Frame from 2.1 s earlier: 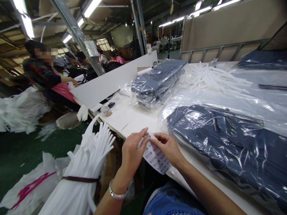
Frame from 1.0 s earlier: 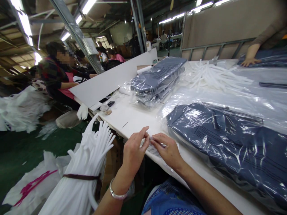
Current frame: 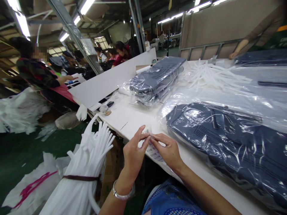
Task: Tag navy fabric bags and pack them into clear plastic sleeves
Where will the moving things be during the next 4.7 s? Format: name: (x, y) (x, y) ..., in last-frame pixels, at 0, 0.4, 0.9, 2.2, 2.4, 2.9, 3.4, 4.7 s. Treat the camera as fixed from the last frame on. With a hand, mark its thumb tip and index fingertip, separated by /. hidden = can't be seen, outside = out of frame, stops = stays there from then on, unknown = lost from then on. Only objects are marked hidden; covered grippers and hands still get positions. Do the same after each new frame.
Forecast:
left hand: (149, 138)/(144, 126) (148, 137)/(145, 126) (145, 134)/(142, 125) (149, 137)/(147, 128) (150, 138)/(150, 129) (152, 141)/(155, 132) (152, 141)/(150, 128) (152, 143)/(153, 129)
right hand: (151, 140)/(148, 135) (151, 140)/(148, 135) (153, 137)/(149, 132) (157, 136)/(154, 134) (158, 136)/(154, 136) (158, 138)/(157, 141) (159, 140)/(156, 139) (157, 142)/(153, 142)

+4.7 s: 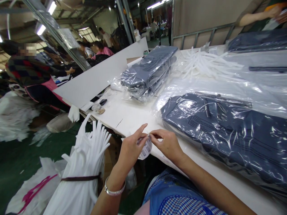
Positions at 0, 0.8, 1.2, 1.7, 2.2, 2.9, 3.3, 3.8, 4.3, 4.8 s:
white barcode label sheet: (145, 148) (146, 146) (147, 141) (144, 150) (144, 150) (147, 153) (143, 149) (142, 134) (142, 124) (142, 120)
small white barcode sticker: hidden hidden hidden hidden hidden hidden (151, 127) (158, 120) (170, 125) (176, 123)
left hand: (147, 138)/(146, 124) (147, 134)/(143, 121) (148, 133)/(144, 123) (146, 132)/(142, 123) (147, 132)/(142, 123) (147, 134)/(142, 121) (144, 131)/(138, 119) (137, 113)/(135, 108) (147, 105)/(147, 103) (150, 107)/(149, 105)
right hand: (151, 136)/(148, 137) (153, 131)/(151, 132) (153, 132)/(149, 132) (152, 135)/(147, 133) (152, 135)/(146, 133) (150, 133)/(148, 133) (153, 125)/(153, 128) (164, 118)/(163, 121) (175, 122)/(174, 126) (182, 121)/(180, 124)

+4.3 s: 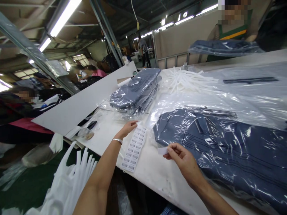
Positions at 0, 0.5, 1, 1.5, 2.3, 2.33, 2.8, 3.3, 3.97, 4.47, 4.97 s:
white barcode label sheet: (135, 148) (135, 142) stops
small white barcode sticker: (163, 150) (169, 147) (203, 172) outside (258, 186) (255, 183) (235, 141) (222, 137) (220, 138) stops
left hand: (138, 125)/(139, 122) (141, 128)/(141, 125) (196, 174)/(199, 172) (239, 213)/outside (259, 187)/(233, 155) (257, 184)/(232, 154) (234, 138)/(222, 124) (218, 135)/(215, 122) (215, 135)/(216, 124) (214, 138)/(217, 127) (205, 135)/(205, 129)
right hand: (167, 147)/(167, 150) (175, 145)/(173, 148) (218, 182)/(212, 175) outside/(273, 204) (271, 192)/(265, 174) (269, 189)/(264, 172) (242, 141)/(236, 133) (228, 137)/(224, 130) (225, 138)/(221, 131) (224, 139)/(219, 131) (262, 148)/(254, 139)

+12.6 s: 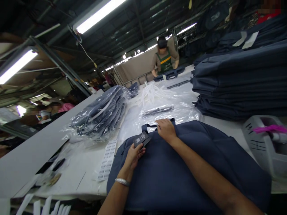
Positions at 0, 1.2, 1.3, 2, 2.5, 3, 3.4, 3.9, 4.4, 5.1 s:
navy fabric bag with handles: (184, 167) (184, 167) (184, 167) (184, 167) (184, 167) (184, 167) (184, 167) (174, 169) (174, 165) (168, 165)
black hang tag: (141, 140) (155, 140) (155, 139) (139, 135) (141, 132) (144, 145) (152, 144) (153, 147) (152, 145) (149, 147)
left hand: (143, 142)/(140, 142) (155, 147)/(156, 137) (152, 145)/(156, 138) (136, 139)/(136, 137) (138, 134)/(137, 133) (143, 146)/(146, 137) (146, 154)/(153, 148) (147, 155)/(153, 148) (147, 155)/(153, 147) (166, 170)/(167, 159)
right hand: (158, 126)/(155, 123) (158, 130)/(156, 128) (158, 128)/(157, 129) (154, 127)/(152, 126) (150, 135)/(147, 137) (146, 144)/(144, 145) (164, 126)/(163, 125) (159, 122)/(159, 121) (166, 171)/(163, 163) outside

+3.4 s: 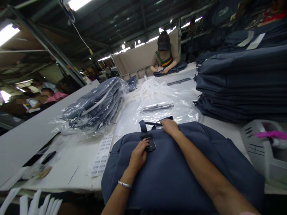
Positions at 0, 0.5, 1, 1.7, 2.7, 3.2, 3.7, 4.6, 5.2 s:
navy fabric bag with handles: (175, 167) (171, 169) (171, 164) (165, 164) (250, 161) (146, 152) (165, 161) (164, 165) (163, 170)
left hand: (142, 152)/(150, 146) (143, 153)/(150, 146) (143, 153)/(150, 145) (162, 169)/(164, 157) (159, 165)/(165, 144) (151, 148)/(166, 139) outside (161, 178)/(164, 165) (157, 162)/(162, 152)
right hand: (163, 124)/(161, 123) (158, 120)/(158, 119) (162, 170)/(159, 162) outside (190, 201)/(187, 166) (142, 174)/(136, 164) (157, 201)/(141, 179) (158, 136)/(158, 117) (146, 141)/(150, 147)

